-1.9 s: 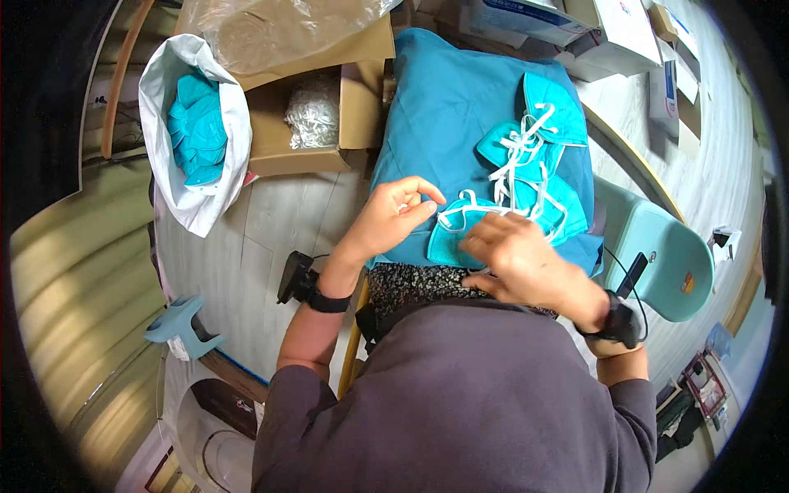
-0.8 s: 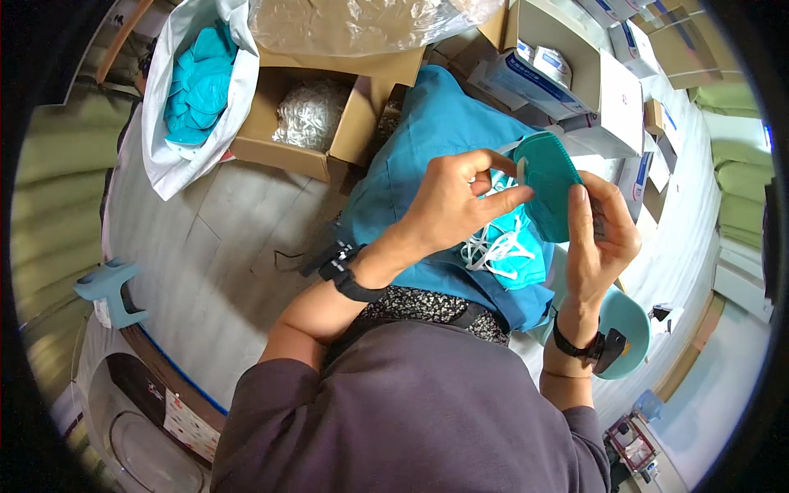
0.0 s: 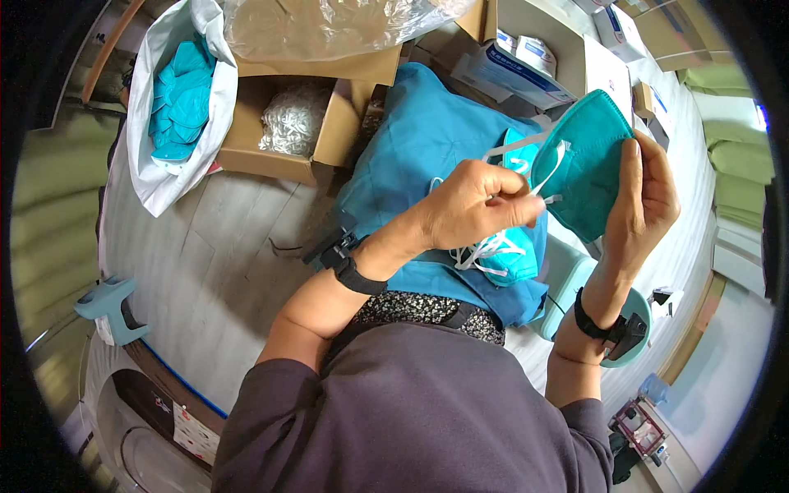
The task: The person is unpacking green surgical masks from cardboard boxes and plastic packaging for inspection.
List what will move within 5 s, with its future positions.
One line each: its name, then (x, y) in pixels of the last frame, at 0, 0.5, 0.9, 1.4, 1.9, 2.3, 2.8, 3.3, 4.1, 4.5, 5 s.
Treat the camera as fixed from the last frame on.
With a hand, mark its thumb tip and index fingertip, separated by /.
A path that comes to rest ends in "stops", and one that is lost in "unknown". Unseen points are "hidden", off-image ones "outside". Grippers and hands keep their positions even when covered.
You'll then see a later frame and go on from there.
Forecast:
teal folded mask with white straps: (583, 166) (566, 184) (532, 194) (520, 214) (529, 230) (529, 225) (536, 196) (520, 249) (539, 224) (538, 219) (477, 180)
left hand: (532, 213)/(518, 220) (324, 137)/(402, 185) (466, 123)/(513, 169) (489, 158)/(508, 210) (495, 162)/(491, 233) (519, 185)/(506, 225) (494, 238)/(477, 266) (500, 276)/(475, 304) (459, 309)/(429, 332) (443, 296)/(415, 321) (482, 234)/(474, 254)
right hand: (630, 144)/(625, 132) (568, 161)/(557, 162) (541, 176)/(544, 168) (511, 183)/(504, 171) (526, 197)/(522, 179) (529, 194)/(532, 175) (583, 194)/(576, 189) (604, 216)/(597, 231) (652, 210)/(645, 213) (650, 209)/(644, 198) (565, 177)/(554, 193)

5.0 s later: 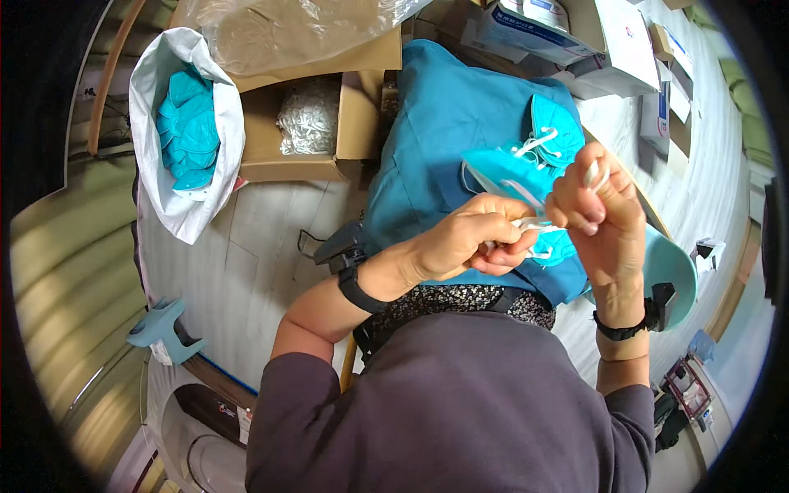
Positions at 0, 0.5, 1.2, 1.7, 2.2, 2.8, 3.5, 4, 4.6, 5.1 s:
teal folded mask with white straps: (508, 175) (567, 154) (532, 172) (535, 174) (540, 177) (541, 186) (583, 162) (577, 171) (597, 179) (591, 153)
left hand: (520, 230)/(514, 250) (525, 234)/(510, 266) (508, 199)/(532, 203) (367, 132)/(380, 134) (387, 107)/(377, 94) (505, 175)/(495, 152) (555, 203)/(553, 182) (558, 205)/(559, 196) (537, 140)/(539, 128) (547, 171)/(538, 166)
right hand: (604, 161)/(593, 179) (656, 147)/(648, 140) (627, 139)/(614, 142) (555, 185)/(547, 193) (523, 262)/(506, 239) (564, 196)/(576, 187) (609, 170)/(606, 176) (592, 166)/(583, 171) (595, 180)/(596, 178) (570, 183)/(571, 173)

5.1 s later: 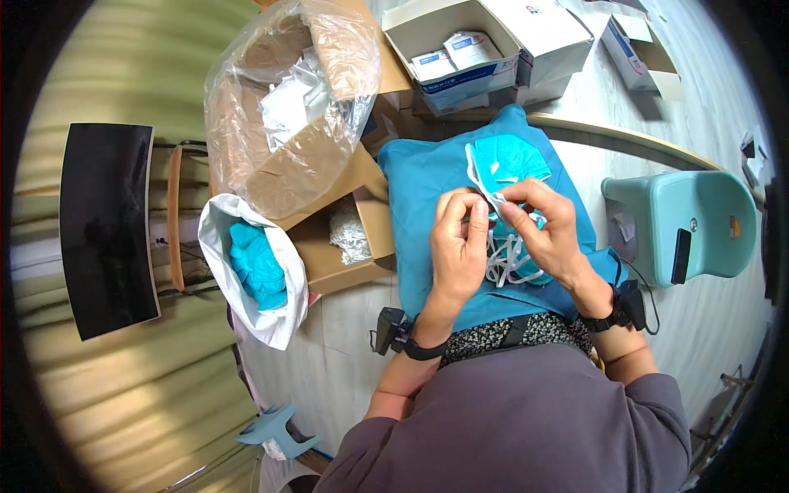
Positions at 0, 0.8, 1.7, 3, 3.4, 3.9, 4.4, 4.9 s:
teal folded mask with white straps: (503, 173) (511, 171) (477, 214) (471, 241) (447, 209) (412, 217) (431, 274) (441, 282)
teal folded mask with white straps: (508, 156) (508, 156) (508, 156) (508, 156) (508, 156) (508, 156) (489, 153) (462, 173)
left hand: (486, 207)/(482, 206) (505, 219)/(500, 221) (479, 239)/(474, 234) (460, 248)/(452, 246) (442, 229)/(433, 228) (378, 239)/(381, 227) (429, 208)/(430, 199) (455, 196)/(452, 205)
right hand: (505, 207)/(502, 198) (499, 204)/(504, 205) (553, 155)/(558, 159) (515, 178)/(524, 184) (465, 255)/(475, 243) (494, 260)/(466, 249) (503, 173)/(496, 167) (488, 226)/(482, 214)

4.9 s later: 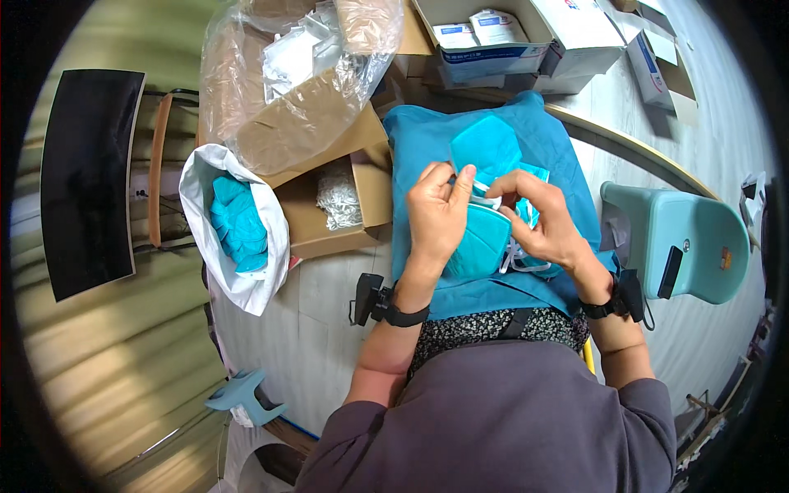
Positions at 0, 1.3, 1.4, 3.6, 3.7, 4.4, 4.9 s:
teal folded mask with white straps: (478, 243) (478, 243) (478, 243) (508, 359) (505, 363) (405, 241) (234, 208)
teal folded mask with white straps: (486, 149) (432, 176) (430, 175) (479, 365) (471, 372) (384, 247) (229, 209)
left hand: (473, 172)/(468, 181) (416, 203)/(411, 187) (413, 201)/(407, 184) (450, 340)/(446, 333) (449, 355)/(444, 347) (363, 225)/(388, 224) (235, 225)/(247, 230)
right hand: (505, 209)/(501, 195) (507, 166)/(503, 147) (508, 173)/(504, 149) (500, 179)/(502, 179) (508, 171)/(510, 172) (413, 260)/(415, 244) (457, 189)/(447, 183)

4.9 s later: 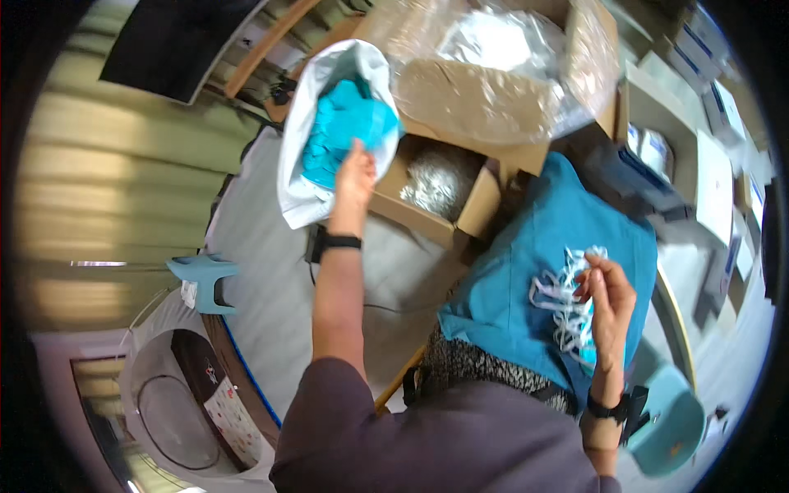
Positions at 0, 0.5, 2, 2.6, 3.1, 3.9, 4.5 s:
teal folded mask with white straps: (615, 304) (615, 304) (633, 288) (635, 290) (656, 301) (672, 313) (625, 296)
left hand: (355, 138)/(362, 151) (571, 303)/(579, 291) (621, 288)/(614, 288) (627, 300)/(615, 316) (631, 318)/(630, 310) (603, 340)/(581, 346) (615, 293)/(605, 297)
right hand: (594, 270)/(587, 258) (640, 308)/(651, 303) (622, 302)/(630, 294) (626, 303)/(629, 302) (670, 292)/(661, 298) (676, 300)/(672, 303) (627, 289)/(618, 281)

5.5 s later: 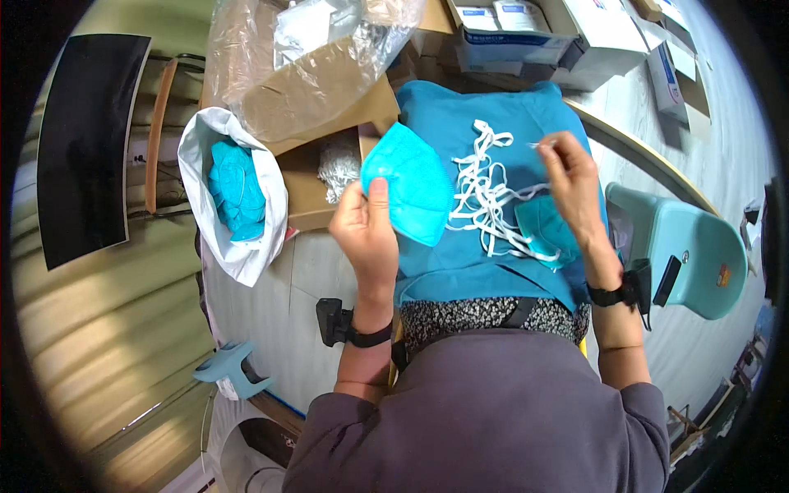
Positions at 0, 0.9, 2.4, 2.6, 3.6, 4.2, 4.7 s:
teal folded mask with white straps: (547, 230) (562, 235) (558, 177) (609, 149) (526, 194) (528, 192) (490, 166)
left hand: (381, 176)/(390, 195) (383, 165)/(386, 157) (546, 214)/(528, 240) (502, 219)/(491, 241) (511, 188)/(505, 192) (521, 209)/(518, 213) (497, 186)/(497, 181)
right hand: (542, 149)/(544, 150) (589, 225)/(594, 221) (584, 150)/(579, 156) (636, 144)/(625, 141) (530, 180)/(529, 175) (541, 155)/(543, 156) (516, 207)/(524, 194)

